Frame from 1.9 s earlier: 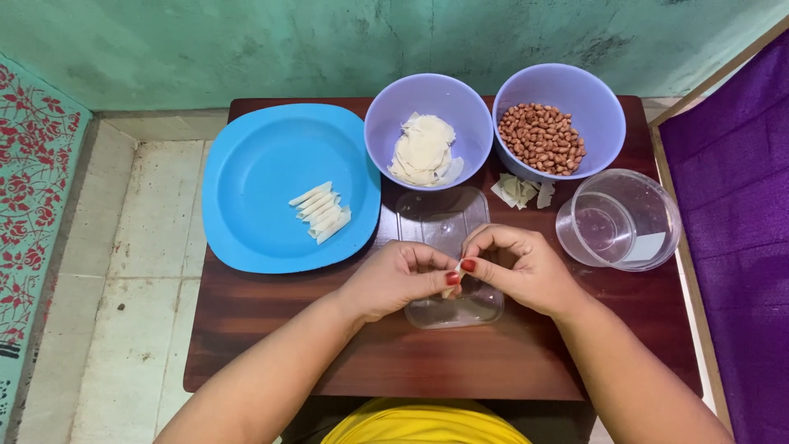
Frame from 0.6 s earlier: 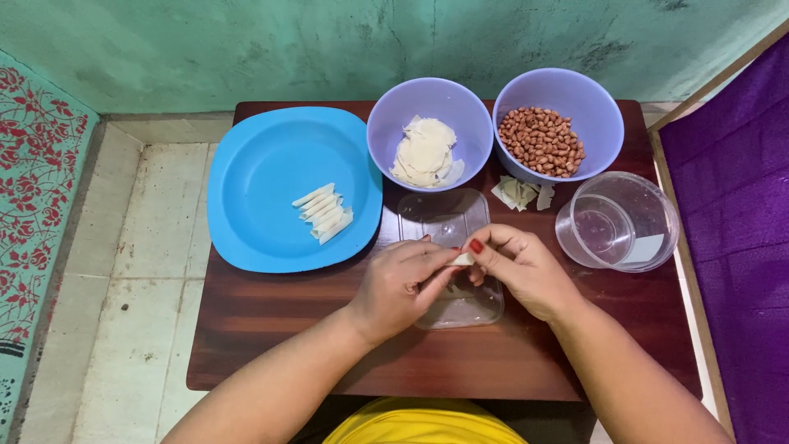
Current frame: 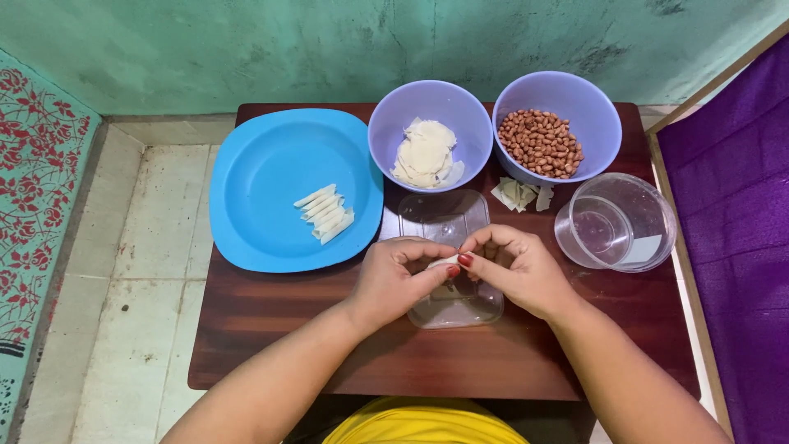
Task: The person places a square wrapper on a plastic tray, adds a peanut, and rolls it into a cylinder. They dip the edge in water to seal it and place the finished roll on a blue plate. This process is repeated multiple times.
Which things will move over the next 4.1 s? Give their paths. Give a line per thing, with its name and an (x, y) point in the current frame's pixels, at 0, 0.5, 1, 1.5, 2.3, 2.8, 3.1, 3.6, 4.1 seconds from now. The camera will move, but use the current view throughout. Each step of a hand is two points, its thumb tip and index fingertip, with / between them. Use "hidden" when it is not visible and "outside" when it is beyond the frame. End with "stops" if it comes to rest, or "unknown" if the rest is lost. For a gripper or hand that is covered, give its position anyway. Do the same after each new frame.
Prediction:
white rolled wrapper: (445, 263) (448, 257) (451, 258) (455, 260) (302, 183) (311, 191) (312, 191) (318, 196) (307, 203)
left hand: (449, 271)/(450, 255) (463, 277)/(457, 244) (456, 266)/(458, 247) (454, 264)/(458, 259) (299, 192)/(298, 187) (298, 187)/(304, 180) (304, 191)/(311, 183) (305, 192)/(313, 182) (396, 162)/(402, 154)

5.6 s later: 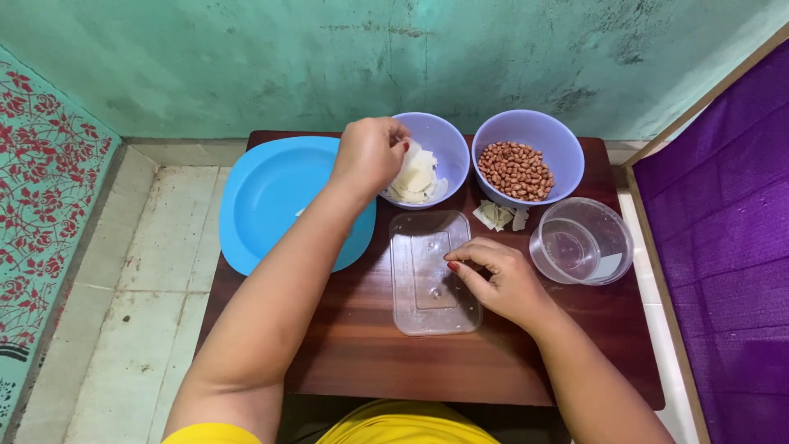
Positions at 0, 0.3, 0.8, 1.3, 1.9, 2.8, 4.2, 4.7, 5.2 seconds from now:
white square wrapper: hidden hidden (428, 162) (455, 244) (436, 280) (431, 279) (426, 280) (422, 275) (419, 275)
left hand: (401, 146)/(404, 142) (421, 158)/(422, 152) (421, 152)/(423, 150) (435, 250)/(441, 247) (426, 280)/(422, 276) (419, 280)/(423, 272) (415, 279)/(416, 273) (412, 277)/(416, 266) (406, 277)/(415, 265)
right hand: (454, 266)/(448, 263) (456, 263)/(448, 262) (456, 266)/(448, 263) (468, 244)/(462, 239) (452, 279)/(445, 274) (462, 268)/(452, 262) (514, 157)/(513, 150) (448, 276)/(447, 273) (424, 286)/(431, 288)

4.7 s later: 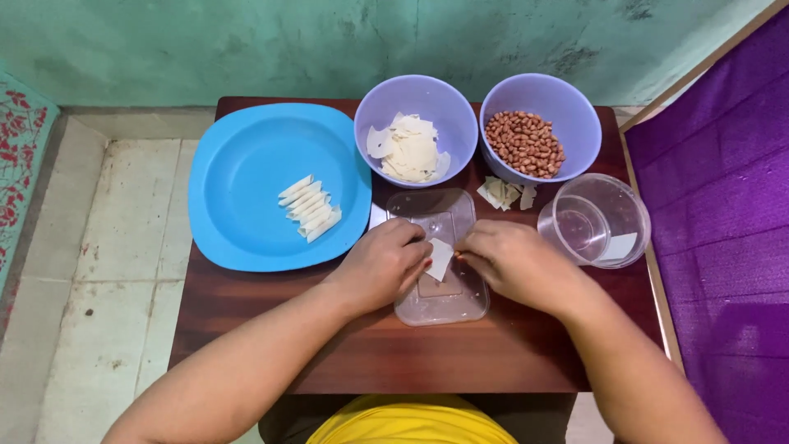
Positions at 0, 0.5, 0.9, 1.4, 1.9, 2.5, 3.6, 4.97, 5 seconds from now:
left hand: (426, 261)/(429, 249) (419, 262)/(428, 247) (419, 270)/(423, 266) stops
right hand: (467, 259)/(466, 256) (441, 271)/(447, 272) (443, 269)/(439, 263) (444, 268)/(444, 267) (444, 273)/(444, 267) (444, 270)/(446, 269) (446, 273)/(447, 269) (442, 275)/(452, 275) (442, 275)/(452, 275)

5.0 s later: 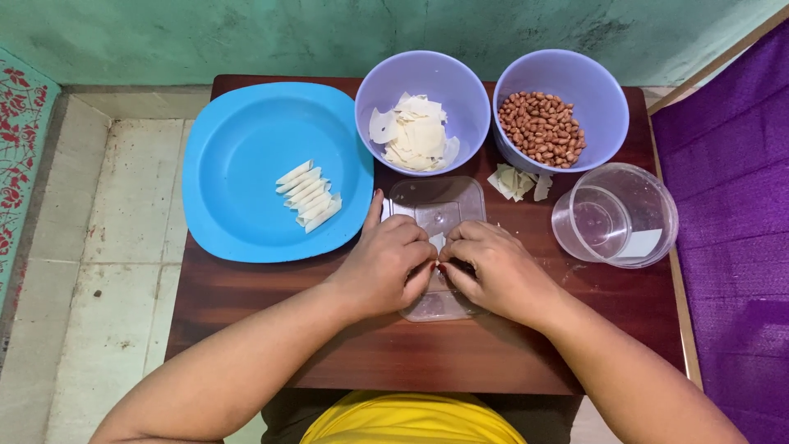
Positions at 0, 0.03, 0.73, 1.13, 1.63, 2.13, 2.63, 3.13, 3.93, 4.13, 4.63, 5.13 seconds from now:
right hand: (447, 269)/(458, 269) (448, 270)/(458, 269) (448, 267)/(460, 268) (450, 272)/(456, 267) (448, 269)/(451, 264) (449, 268)/(448, 265) (450, 265)/(445, 263) (449, 268)/(449, 265) (511, 231)/(496, 220) (620, 197)/(613, 191) (598, 194)/(598, 213) (609, 185)/(597, 188)

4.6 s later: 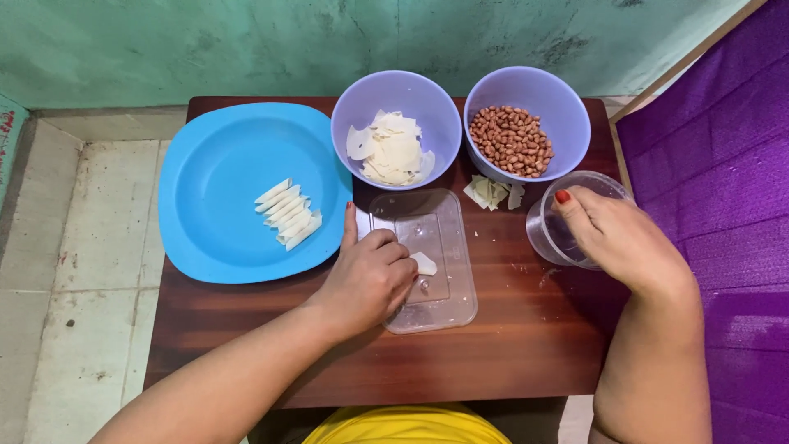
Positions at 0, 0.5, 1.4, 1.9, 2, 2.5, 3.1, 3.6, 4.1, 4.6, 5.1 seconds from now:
white square wrapper: (423, 264) (421, 265) (420, 267) (421, 268) (421, 268) (424, 268) (419, 267) (423, 267) (427, 267) (435, 254) (446, 230)
left hand: (413, 277)/(410, 271) (411, 276)/(409, 271) (412, 267)/(410, 266) (414, 269)/(411, 267) (413, 270)/(410, 268) (415, 270)/(413, 268) (414, 267)/(411, 261) (416, 263)/(413, 264) (418, 263)/(414, 260) (423, 257)/(424, 262) (434, 240)/(442, 248)
right hand: (565, 201)/(567, 218) (574, 192)/(563, 195) (446, 269)/(427, 267) (448, 270)/(428, 265) (450, 267)/(425, 259) (441, 270)/(435, 252) (429, 275)/(430, 266) (433, 270)/(429, 261) (447, 254)/(436, 246) (470, 236)/(465, 233) (438, 252)/(429, 205)

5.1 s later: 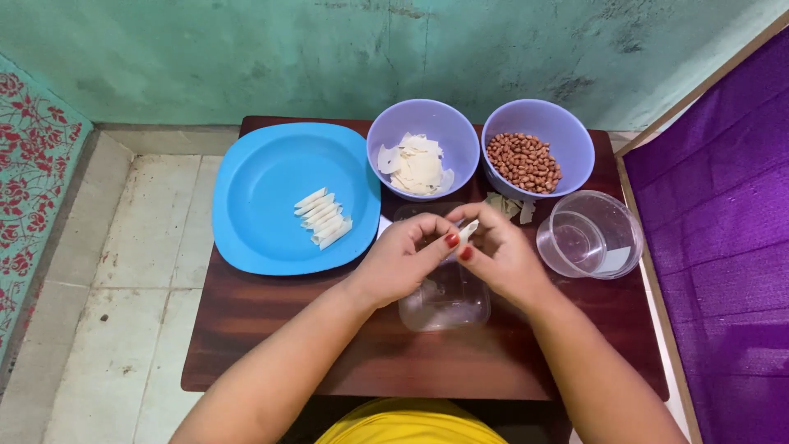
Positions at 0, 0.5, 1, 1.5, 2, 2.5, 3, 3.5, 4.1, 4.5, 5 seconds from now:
left hand: (454, 241)/(461, 248) (453, 248)/(453, 257) (453, 248)/(454, 255) (464, 263)/(461, 225) (456, 245)/(461, 237) (450, 238)/(455, 230) (443, 239)/(448, 231) (447, 242)/(449, 234) (449, 244)/(451, 235) stops
right hand: (457, 250)/(450, 213) (446, 253)/(445, 235) (449, 256)/(448, 245) (451, 245)/(454, 233) (451, 251)/(454, 240) (452, 244)/(451, 239) (448, 254)/(446, 227) (448, 250)/(444, 227) (455, 247)/(451, 231) stops

